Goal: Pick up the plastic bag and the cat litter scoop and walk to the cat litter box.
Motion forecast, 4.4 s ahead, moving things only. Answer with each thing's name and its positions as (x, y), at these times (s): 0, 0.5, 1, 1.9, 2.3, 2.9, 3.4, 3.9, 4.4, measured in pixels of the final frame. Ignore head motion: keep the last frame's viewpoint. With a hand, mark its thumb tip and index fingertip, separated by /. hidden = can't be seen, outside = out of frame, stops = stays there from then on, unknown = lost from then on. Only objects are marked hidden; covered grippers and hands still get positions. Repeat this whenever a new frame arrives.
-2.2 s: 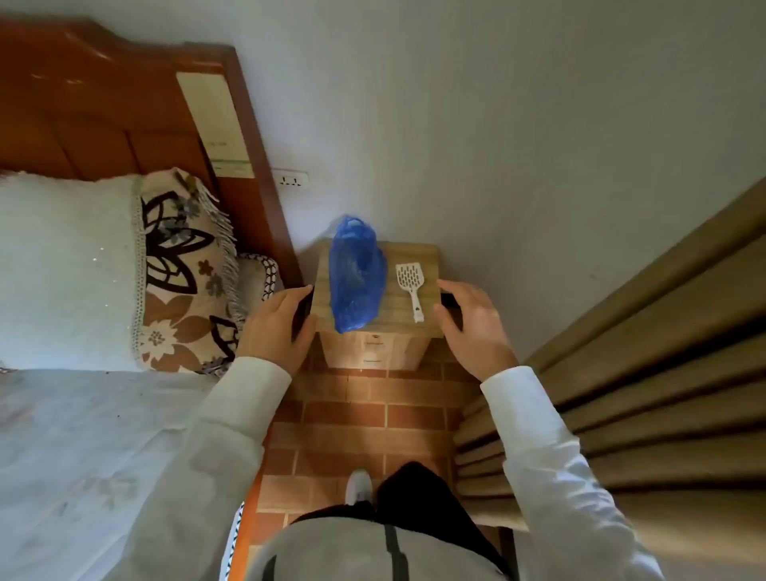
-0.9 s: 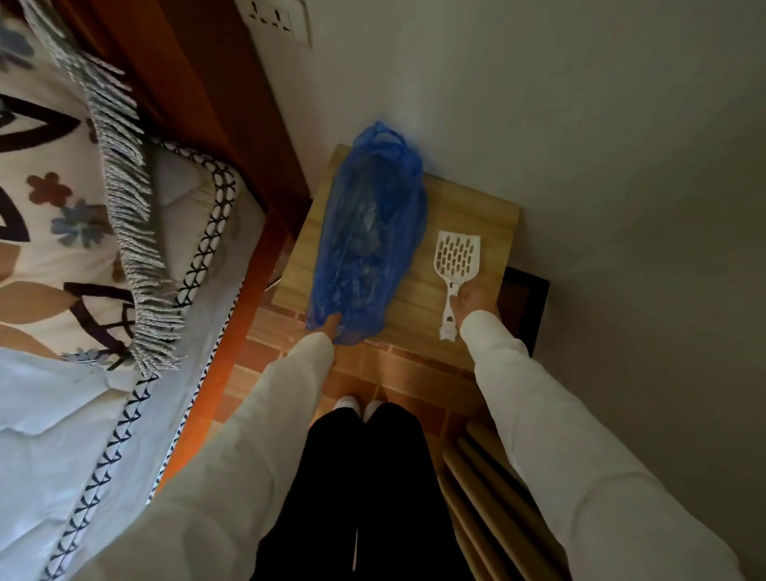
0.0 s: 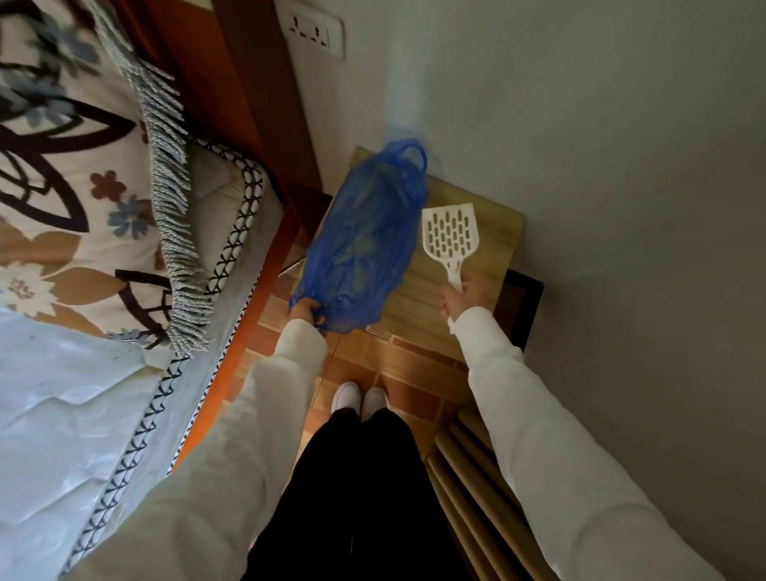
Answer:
blue plastic bag: (363, 240) (272, 289) (138, 413) outside outside hidden hidden hidden hidden
white slotted litter scoop: (451, 249) (387, 241) (272, 269) outside outside hidden hidden hidden hidden
left hand: (321, 307)/(319, 298) (211, 343)/(201, 333) (74, 497)/(58, 494) outside outside unknown
right hand: (447, 290)/(448, 278) (385, 279)/(386, 279) (287, 322)/(296, 320) outside outside outside unknown

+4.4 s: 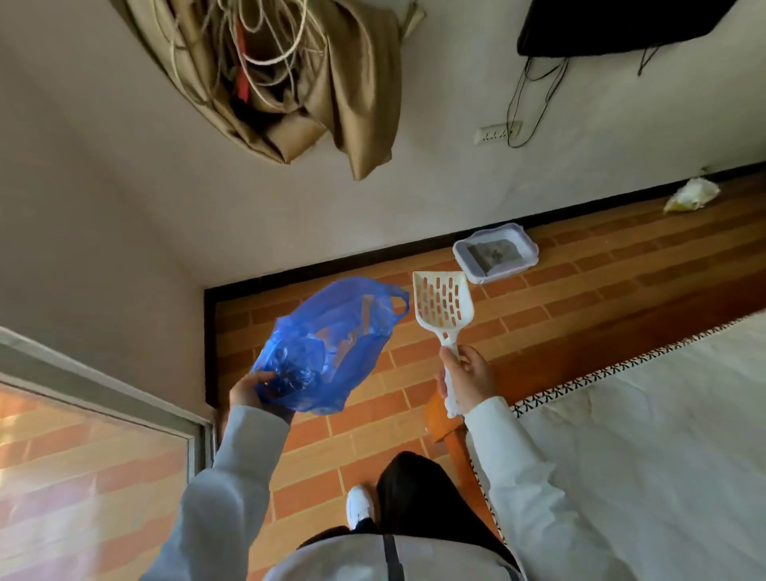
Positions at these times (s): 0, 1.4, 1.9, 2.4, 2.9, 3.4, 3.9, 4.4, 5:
blue plastic bag: (328, 344) (473, 147) (483, 133) (502, 131) (541, 130) (533, 146) (519, 167) (471, 231) (447, 270)
white slotted litter scoop: (445, 321) (535, 139) (533, 120) (540, 113) (558, 113) (551, 120) (531, 140) (480, 215) (457, 254)
left hand: (275, 381)/(280, 367) (451, 136)/(449, 136) (468, 120)/(463, 124) (500, 119)/(492, 124) (557, 120)/(536, 126) (550, 139)/(531, 147) (537, 168)/(525, 171) (483, 247)/(480, 245) (458, 286)/(455, 286)
right hand: (443, 351)/(439, 358) (529, 154)/(528, 156) (530, 131)/(529, 136) (544, 125)/(546, 128) (567, 122)/(566, 127) (562, 125)/(559, 134) (543, 146)/(543, 151) (490, 219)/(490, 222) (464, 256)/(464, 258)

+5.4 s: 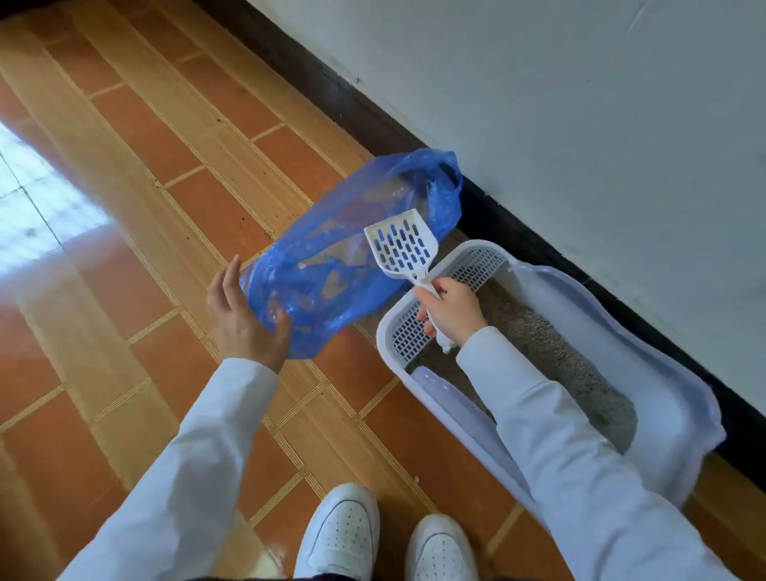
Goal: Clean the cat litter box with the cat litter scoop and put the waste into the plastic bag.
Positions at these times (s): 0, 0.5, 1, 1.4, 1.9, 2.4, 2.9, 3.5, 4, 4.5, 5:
blue plastic bag: (345, 254) (339, 247) (362, 258) stops
white slotted litter scoop: (409, 261) (425, 267) (446, 267) (509, 291) (589, 413) (574, 445) (520, 406) (558, 365) (568, 351) (555, 347) (547, 338)
left hand: (278, 305)/(241, 264) (342, 318)/(339, 278) (394, 313)/(391, 291) (397, 322)/(396, 288) (430, 330)/(435, 307) (436, 332)/(440, 313) (441, 333)/(443, 316) (428, 331)/(438, 315) (425, 332)/(435, 319) (422, 334)/(434, 319) (408, 322)/(418, 311)
right hand: (420, 287)/(418, 296) (435, 299)/(434, 305) (455, 298)/(453, 303) (522, 320)/(515, 335) (620, 427)/(621, 451) (597, 450)/(610, 472) (532, 418)/(532, 432) (570, 398)/(569, 413) (581, 388)/(574, 401) (576, 381)/(568, 397) (561, 375)/(554, 390)

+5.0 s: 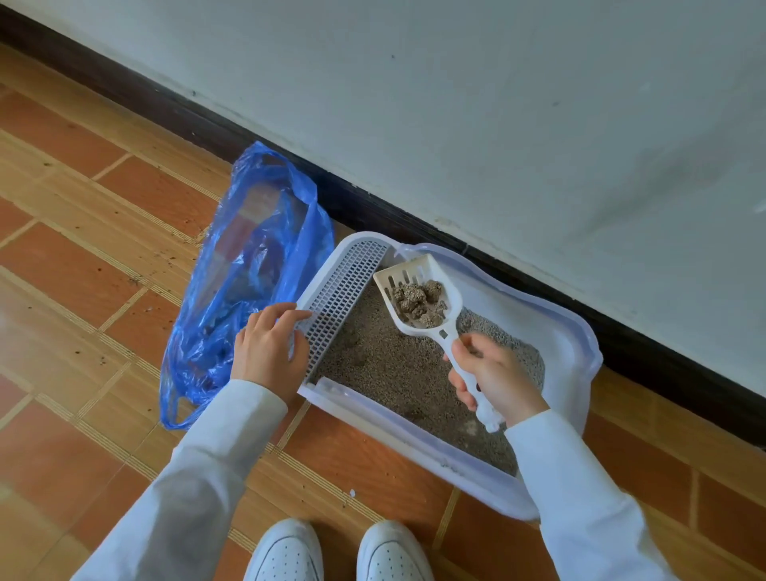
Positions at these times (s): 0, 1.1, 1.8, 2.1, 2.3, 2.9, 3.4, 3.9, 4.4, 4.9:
white slotted litter scoop: (431, 313) (279, 265) (313, 246) (400, 306) (434, 361) (364, 359) (401, 365) (438, 333) (443, 317) (381, 285)
left hand: (295, 334)/(305, 319) (277, 330)/(279, 306) (284, 328)/(286, 302) (295, 332)/(304, 306) (315, 332)/(327, 315) (302, 333)/(317, 316) (310, 338)/(326, 317) (318, 339)/(333, 316) (318, 338)/(333, 315) (281, 335)/(283, 308)
right hand: (451, 345)/(447, 362) (309, 275)/(308, 261) (340, 266)/(347, 280) (424, 322)/(422, 341) (461, 371)/(467, 393) (380, 365)/(385, 378) (426, 379)/(424, 393) (462, 360)/(459, 376) (465, 346)/(462, 362) (408, 309)/(406, 326)

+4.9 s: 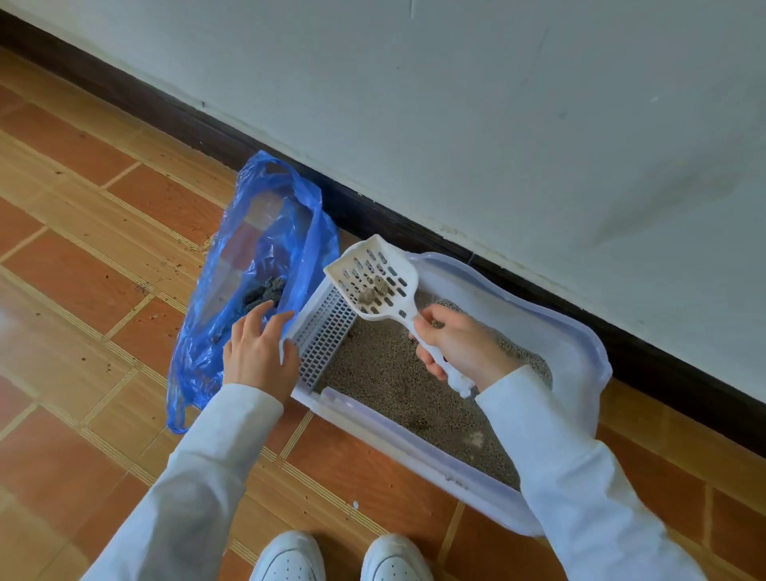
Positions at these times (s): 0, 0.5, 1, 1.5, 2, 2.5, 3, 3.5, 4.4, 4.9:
white slotted litter scoop: (387, 295) (279, 265) (297, 250) (465, 339) (492, 398) (462, 358) (472, 344) (466, 328) (312, 257) (277, 262)
left hand: (285, 344)/(287, 316) (288, 346)/(284, 319) (294, 351)/(297, 326) (332, 344)/(335, 325) (361, 342)/(361, 328) (352, 343)/(356, 325) (343, 344)/(351, 323) (336, 345)/(346, 319) (266, 345)/(270, 324) (271, 353)/(274, 329)
right hand: (414, 320)/(411, 337) (307, 275)/(313, 271) (332, 273)/(333, 265) (492, 356)/(490, 380) (520, 413)/(519, 433) (478, 379)/(475, 398) (495, 373)/(490, 388) (495, 359)/(487, 376) (337, 269)/(344, 288) (315, 271)/(311, 260)

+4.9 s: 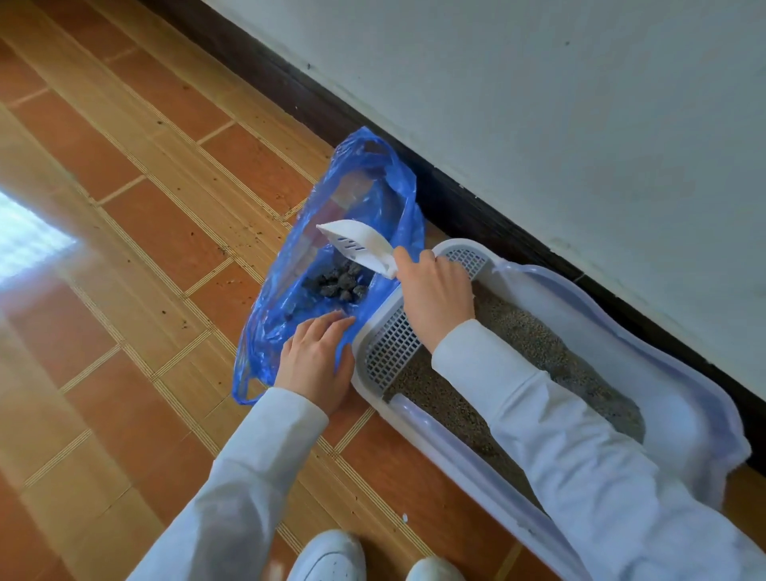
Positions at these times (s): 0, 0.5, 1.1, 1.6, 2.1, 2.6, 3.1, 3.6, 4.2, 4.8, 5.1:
white slotted litter scoop: (367, 252) (513, 330) (534, 469) (507, 419) (562, 380) (533, 327) (368, 240) (381, 229) (518, 389) (450, 361) (476, 360)
left hand: (347, 348)/(351, 321) (392, 344)/(403, 321) (429, 358)/(433, 336) (404, 354)/(419, 327) (410, 352)/(425, 325) (397, 348)/(412, 324) (346, 342)/(352, 316) (356, 344)/(364, 317) (394, 343)/(407, 316) (387, 343)/(400, 318) (394, 344)/(408, 318)
right hand: (406, 268)/(402, 255) (543, 347)/(540, 373) (572, 483)/(582, 514) (539, 445)/(532, 467) (592, 417)/(580, 438) (564, 362)/(549, 381) (398, 262)/(407, 265) (421, 256)/(419, 242) (553, 401)/(556, 425) (471, 374)/(468, 394) (502, 383)/(495, 401)

